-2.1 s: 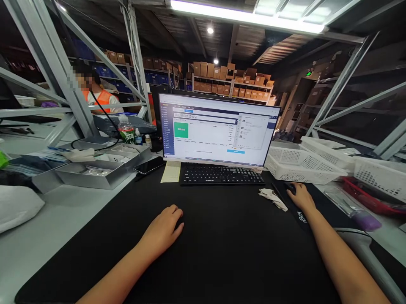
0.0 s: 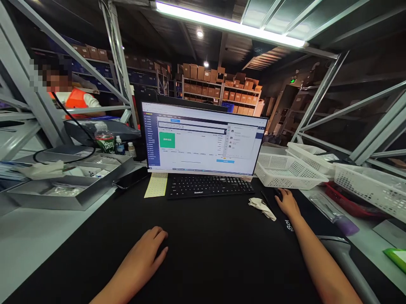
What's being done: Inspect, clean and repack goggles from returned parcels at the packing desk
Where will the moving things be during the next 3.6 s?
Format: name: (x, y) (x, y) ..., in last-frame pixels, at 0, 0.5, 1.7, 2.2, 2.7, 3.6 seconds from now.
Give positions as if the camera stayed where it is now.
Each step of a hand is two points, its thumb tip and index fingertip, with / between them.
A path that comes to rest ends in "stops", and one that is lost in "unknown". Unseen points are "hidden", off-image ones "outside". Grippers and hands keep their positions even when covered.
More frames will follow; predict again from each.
clear bottle with purple cap: (334, 216) (334, 216) hidden (355, 187) (262, 258) outside

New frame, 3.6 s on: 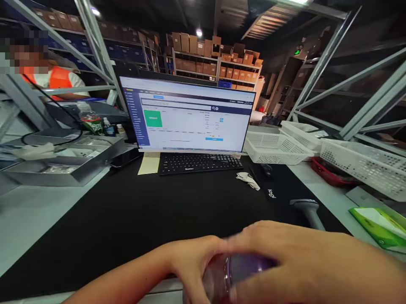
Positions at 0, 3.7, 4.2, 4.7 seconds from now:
clear bottle with purple cap: (232, 277) (353, 301) (310, 284) (295, 257)
left hand: outside/(232, 283) outside/(359, 270) outside/(315, 284) (285, 274)/(293, 245)

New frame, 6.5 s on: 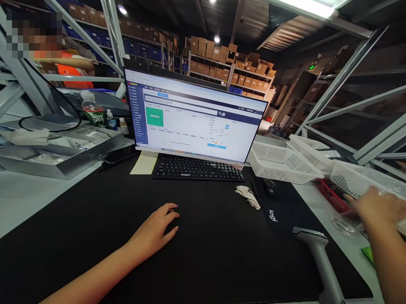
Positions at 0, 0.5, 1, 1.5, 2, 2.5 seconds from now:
clear bottle with purple cap: (352, 218) (360, 216) stops
left hand: (175, 225)/(179, 218) (172, 229)/(178, 221) (171, 232)/(178, 221) stops

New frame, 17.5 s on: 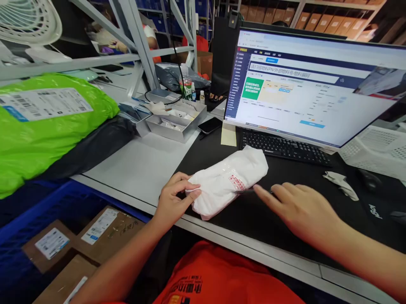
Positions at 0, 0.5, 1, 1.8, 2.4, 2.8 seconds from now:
thin black box cutter: (252, 189) (343, 178) hidden hidden hidden hidden
left hand: (198, 189)/(200, 189) (222, 190)/(217, 164) (227, 191)/(221, 175) (219, 173)/(214, 175) (215, 158)/(209, 165) (221, 161)/(228, 143)
right hand: (284, 199)/(258, 187) (350, 188)/(350, 179) unknown

